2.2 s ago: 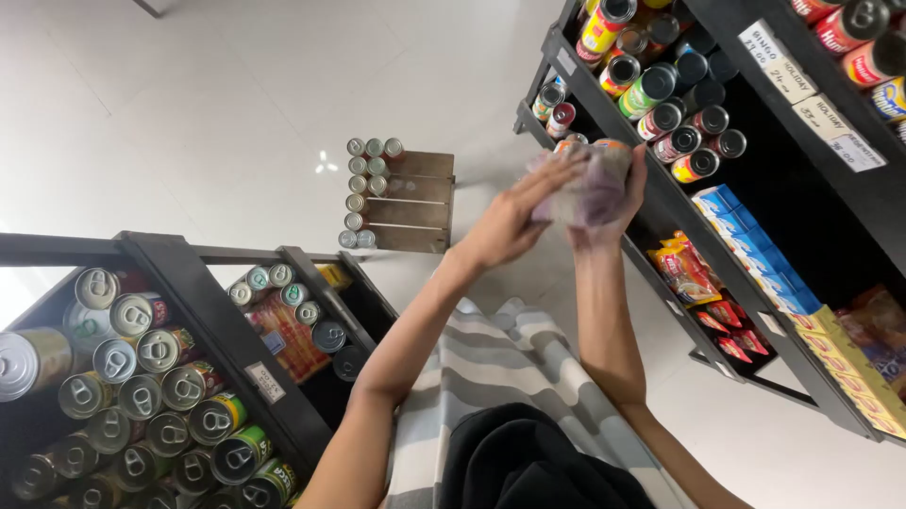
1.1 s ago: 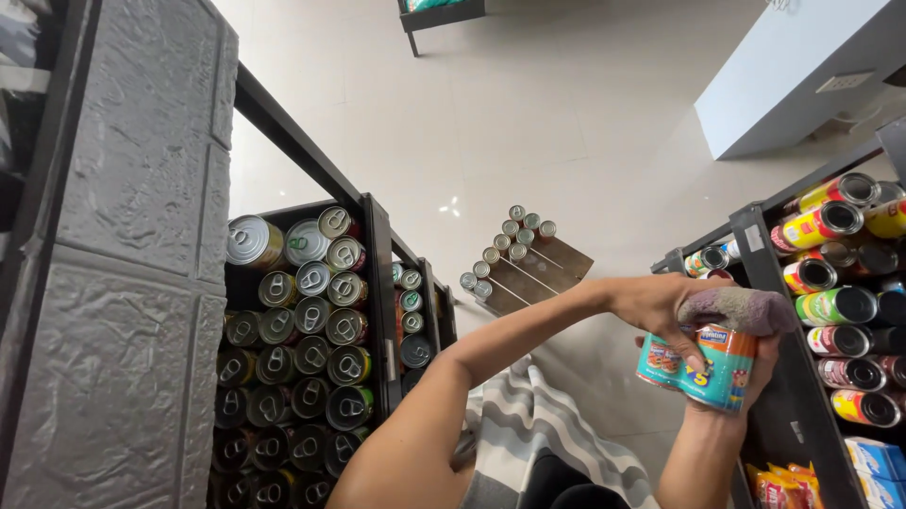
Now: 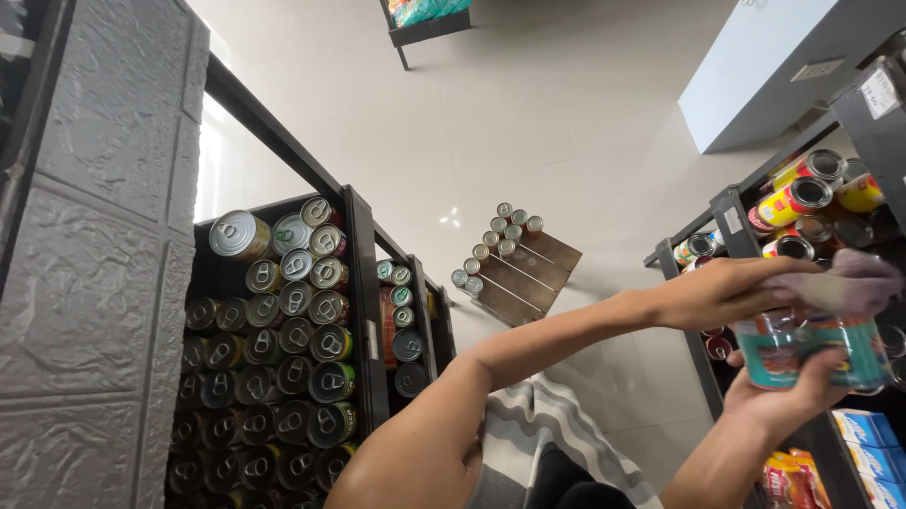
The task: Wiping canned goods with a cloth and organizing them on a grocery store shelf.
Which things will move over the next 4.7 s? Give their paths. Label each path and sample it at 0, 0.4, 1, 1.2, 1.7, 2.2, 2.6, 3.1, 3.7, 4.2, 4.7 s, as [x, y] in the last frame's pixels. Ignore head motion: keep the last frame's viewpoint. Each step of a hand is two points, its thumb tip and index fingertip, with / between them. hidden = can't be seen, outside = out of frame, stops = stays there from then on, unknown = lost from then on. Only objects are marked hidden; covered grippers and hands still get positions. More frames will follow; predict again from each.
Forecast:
purple-grey cloth: [842, 287] [827, 307] outside outside outside [895, 367] [818, 252] [807, 229] [754, 240] [765, 281] outside
teal twin pack of cans: [810, 348] [796, 373] outside outside outside outside outside [887, 273] [857, 249] [894, 272] outside
left hand: [789, 299]/[826, 270] [768, 309]/[796, 299] outside outside [866, 483]/[894, 489] [874, 342]/[889, 337] [821, 261]/[826, 248] [798, 231]/[805, 222] [739, 227]/[749, 217] [751, 257]/[756, 247] outside
right hand: [837, 370]/[841, 333] [826, 401]/[904, 407] outside outside outside outside [858, 293]/outside [824, 278]/outside [813, 259]/outside [863, 280]/outside outside

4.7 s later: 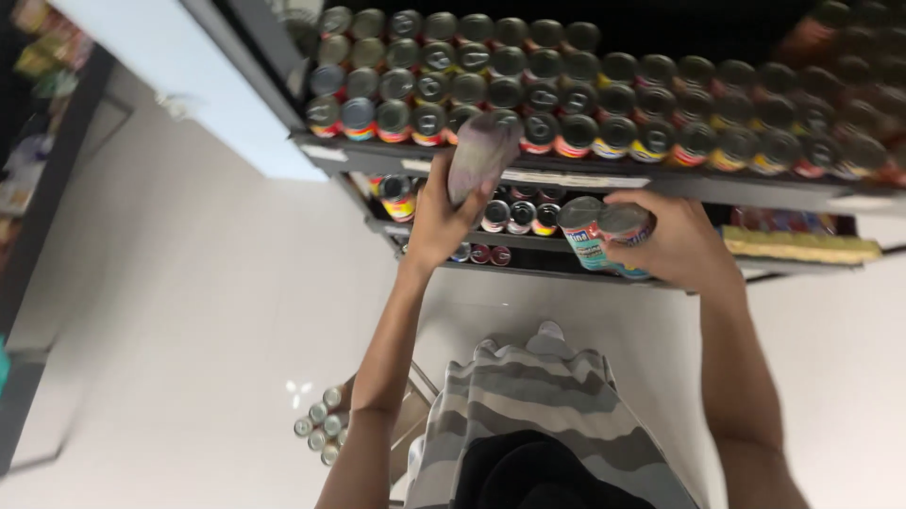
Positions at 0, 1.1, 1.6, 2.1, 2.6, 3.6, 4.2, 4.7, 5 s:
purple-grey cloth: [481, 153] [575, 80] [571, 71] [564, 105] [354, 360] outside outside [363, 380] [582, 350]
teal twin pack of cans: [604, 236] outside [619, 6] [595, 50] stops
teal twin pack of cans: [348, 497] [348, 497] [348, 497] [348, 497] [348, 497] [348, 497] outside [423, 379] [598, 312]
left hand: [486, 185]/[466, 153] [561, 114]/[551, 70] [560, 103]/[552, 62] [545, 136]/[541, 100] [360, 371]/[344, 369] outside outside [376, 402]/[335, 384] [571, 404]/[557, 360]
right hand: [607, 238]/[614, 192] outside [619, 15]/outside [635, 27]/outside [450, 305]/[435, 299] outside outside/[332, 508] [429, 401]/[419, 354] [646, 367]/[634, 290]

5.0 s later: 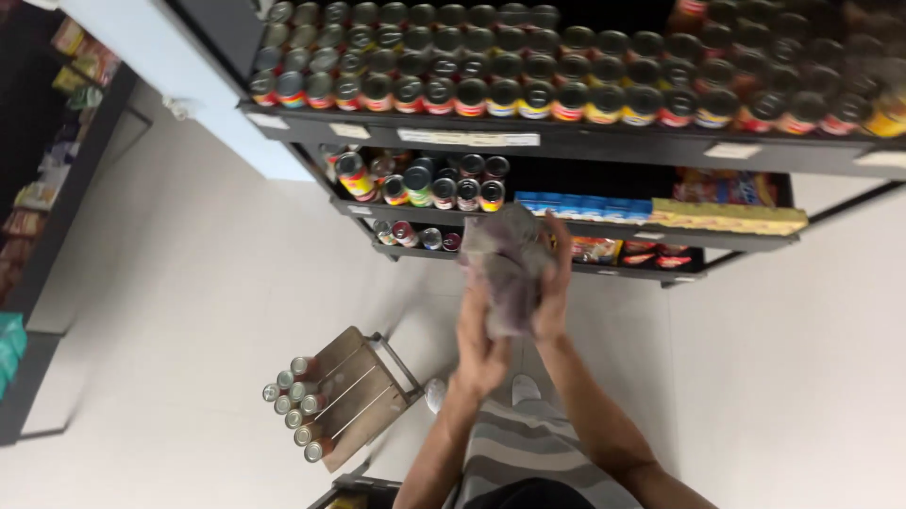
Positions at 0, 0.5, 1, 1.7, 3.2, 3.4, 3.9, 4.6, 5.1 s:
purple-grey cloth: [505, 266] [514, 237] [461, 259] [277, 506] [650, 75] [691, 46] [669, 62] [646, 58] [646, 48]
teal twin pack of cans: [535, 247] [527, 304] [510, 295] [379, 453] [787, 86] [793, 38] outside outside outside
left hand: [498, 315]/[482, 273] [482, 247]/[487, 229] [447, 296]/[461, 269] outside [623, 111]/[630, 68] [662, 85]/[683, 36] [644, 92]/[663, 52] [633, 79]/[644, 37] [640, 71]/[651, 33]
right hand: [549, 270]/[554, 217] [600, 256]/[546, 249] [511, 292]/[504, 257] [292, 431]/[280, 409] [796, 69]/[830, 51] [796, 26]/[850, 6] outside outside outside

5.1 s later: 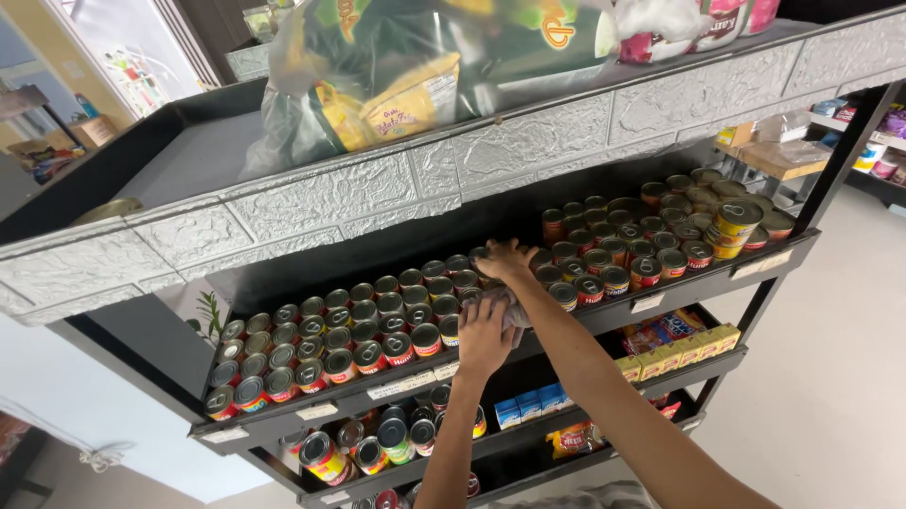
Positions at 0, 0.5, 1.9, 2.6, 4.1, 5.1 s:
purple-grey cloth: [507, 308] [522, 370] outside outside [494, 454] [515, 465]
yellow-orange labelled can: outside outside outside outside [540, 481] [541, 400]
left hand: [511, 324]/[505, 298] [492, 395]/[500, 360] outside outside [498, 500]/[481, 480] [502, 462]/[503, 439]
right hand: [473, 256]/[490, 239] [468, 283]/[470, 256] outside outside [545, 444]/[517, 428] [539, 413]/[549, 377]

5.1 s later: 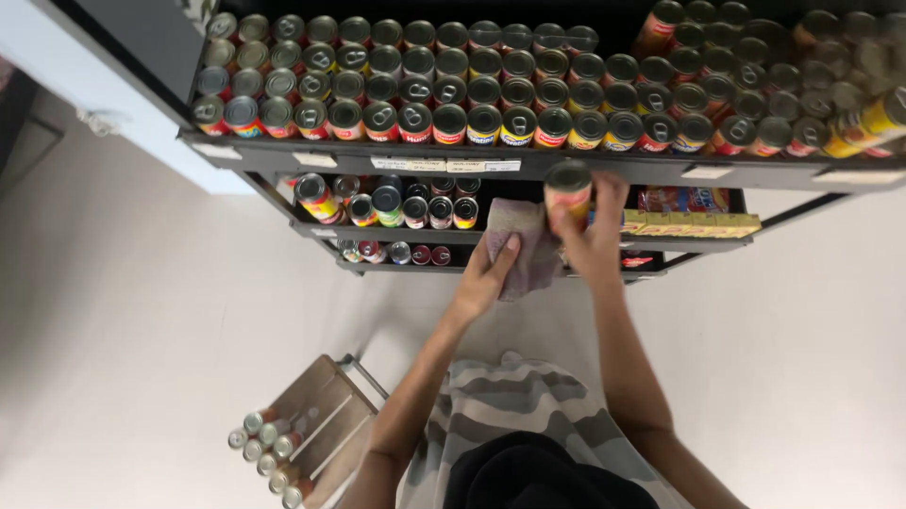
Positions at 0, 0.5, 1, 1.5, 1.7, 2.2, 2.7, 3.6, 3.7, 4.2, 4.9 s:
purple-grey cloth: [520, 246] [623, 75] [631, 101] [637, 97] [633, 109] [426, 256] outside outside outside [308, 375] [665, 261]
yellow-orange labelled can: [568, 197] [687, 19] outside outside [586, 28] stops
white and orange Holiday can: [286, 444] [286, 444] [286, 444] [286, 444] [286, 444] [286, 444] [286, 444] [339, 471] [321, 468] [391, 306] [602, 213]
left hand: [509, 240]/[515, 223] [608, 109]/[603, 68] [610, 129]/[618, 85] [614, 127]/[625, 87] [606, 140]/[619, 101] [430, 283]/[420, 264] outside outside outside [317, 394]/[290, 384] [627, 285]/[660, 257]
right hand: [562, 208]/[586, 177] [666, 27]/outside outside [596, 5]/outside [611, 3]/outside [431, 209]/[407, 193] [328, 401]/[313, 400] [344, 474]/[315, 467] [324, 478]/[298, 463] [379, 308]/[364, 305] [644, 217]/[623, 196]

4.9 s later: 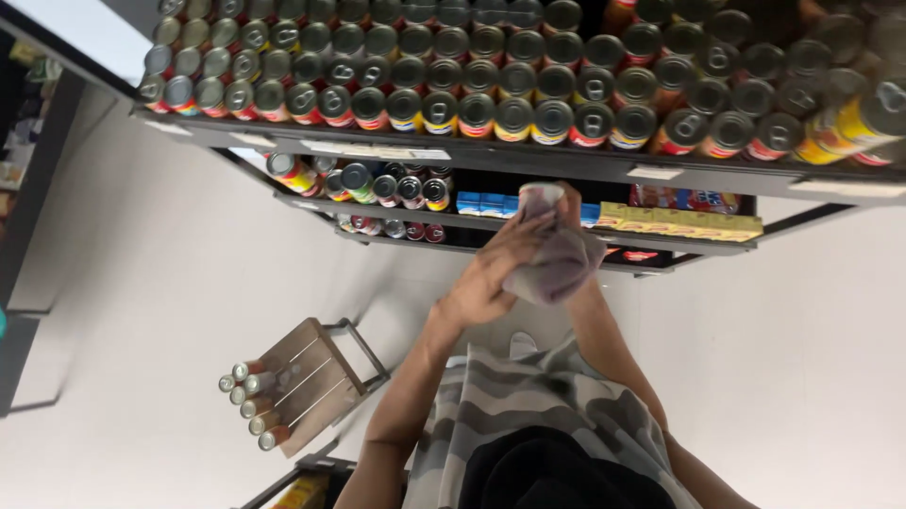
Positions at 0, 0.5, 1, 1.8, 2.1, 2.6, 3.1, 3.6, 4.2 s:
purple-grey cloth: [553, 262] [547, 281] [450, 250] [460, 235] [470, 110] [535, 98] [514, 142] [313, 337] outside
white and orange Holiday can: [541, 206] [628, 211] [459, 312] [470, 261] [575, 43] [570, 12] hidden hidden hidden
left hand: [522, 281]/[543, 258] [545, 295]/[552, 272] [450, 265]/[460, 240] [457, 242]/[460, 215] [464, 127]/[467, 107] [528, 124]/[521, 86] [505, 170]/[496, 134] [326, 357]/[305, 339] outside
right hand: [565, 216]/[556, 192] [666, 206]/[619, 180] [472, 286]/[505, 232] [527, 208]/[555, 183] [590, 21]/outside [565, 12]/outside [555, 49]/[565, 43] [341, 285]/[345, 281] [278, 435]/[270, 419]

